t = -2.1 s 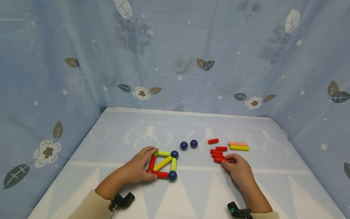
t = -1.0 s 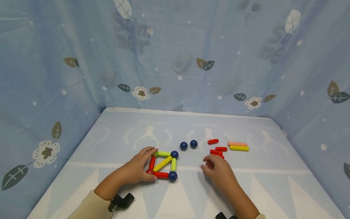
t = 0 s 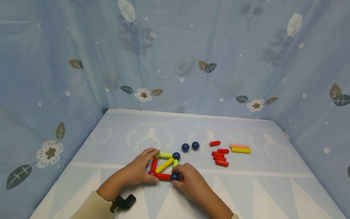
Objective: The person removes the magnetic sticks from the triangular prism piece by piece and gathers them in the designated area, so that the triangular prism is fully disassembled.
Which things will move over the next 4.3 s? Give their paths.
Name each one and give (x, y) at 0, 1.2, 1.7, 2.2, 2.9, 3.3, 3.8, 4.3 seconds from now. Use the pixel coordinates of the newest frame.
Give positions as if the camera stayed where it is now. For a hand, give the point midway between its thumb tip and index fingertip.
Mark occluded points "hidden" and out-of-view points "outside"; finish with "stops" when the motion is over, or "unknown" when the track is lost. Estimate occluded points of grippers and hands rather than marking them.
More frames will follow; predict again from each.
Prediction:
dark blue magnetic ball: (176, 177) (177, 178) (178, 177) (187, 165) (190, 153) stops
right hand: (169, 180) (169, 181) (171, 179) (181, 166) (187, 153) (187, 153) (188, 155) (172, 167)

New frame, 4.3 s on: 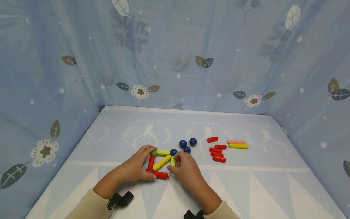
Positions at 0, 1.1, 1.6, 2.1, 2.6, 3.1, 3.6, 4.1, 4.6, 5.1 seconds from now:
short lime green magnetic stick: (173, 162) (177, 162) (182, 163) (204, 163) (214, 168) (220, 167) (222, 165) stops
right hand: (169, 164) (174, 164) (180, 165) (203, 164) (214, 168) (220, 168) (222, 166) (222, 161) (190, 165) (172, 167)

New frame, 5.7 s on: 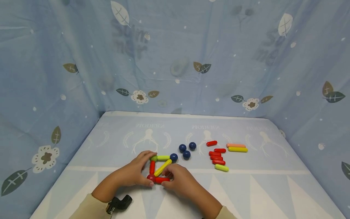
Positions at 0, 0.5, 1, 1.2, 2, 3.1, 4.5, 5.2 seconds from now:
short red magnetic stick: (162, 180) (161, 182) (162, 181) (162, 181) (164, 181) (184, 176) (209, 174) (215, 172)
right hand: (159, 182) (156, 184) (155, 184) (156, 184) (157, 184) (180, 177) (206, 173) (214, 172)

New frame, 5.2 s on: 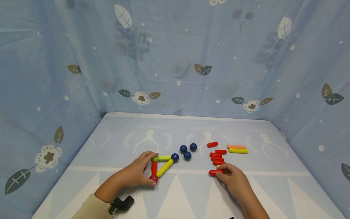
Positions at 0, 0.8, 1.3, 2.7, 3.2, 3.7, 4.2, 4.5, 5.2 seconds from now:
short red magnetic stick: (216, 173) (223, 173) (225, 172) hidden (225, 172) stops
right hand: (215, 172) (223, 173) (226, 171) (214, 167) (184, 169) (168, 169) (165, 169) stops

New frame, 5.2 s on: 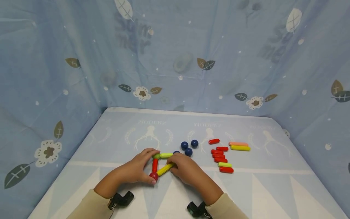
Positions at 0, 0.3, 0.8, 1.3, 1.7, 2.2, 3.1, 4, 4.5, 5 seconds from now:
long yellow magnetic stick: (166, 168) (167, 171) (167, 173) (168, 173) (168, 173) (168, 174) (179, 168) (204, 157) (218, 153) (230, 148)
right hand: (166, 168) (167, 170) (169, 173) (169, 173) (169, 174) (169, 174) (180, 168) (204, 158) (219, 153) (230, 148)

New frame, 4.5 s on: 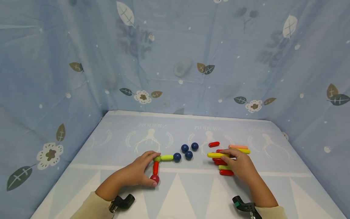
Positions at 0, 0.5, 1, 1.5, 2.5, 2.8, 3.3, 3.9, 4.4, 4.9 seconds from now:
long yellow magnetic stick: (218, 155) (230, 151) (241, 151) (241, 154) stops
right hand: (219, 155) (230, 150) (243, 152) (245, 155) (249, 155) (250, 155) (250, 154) (225, 148) (194, 151) (177, 155)

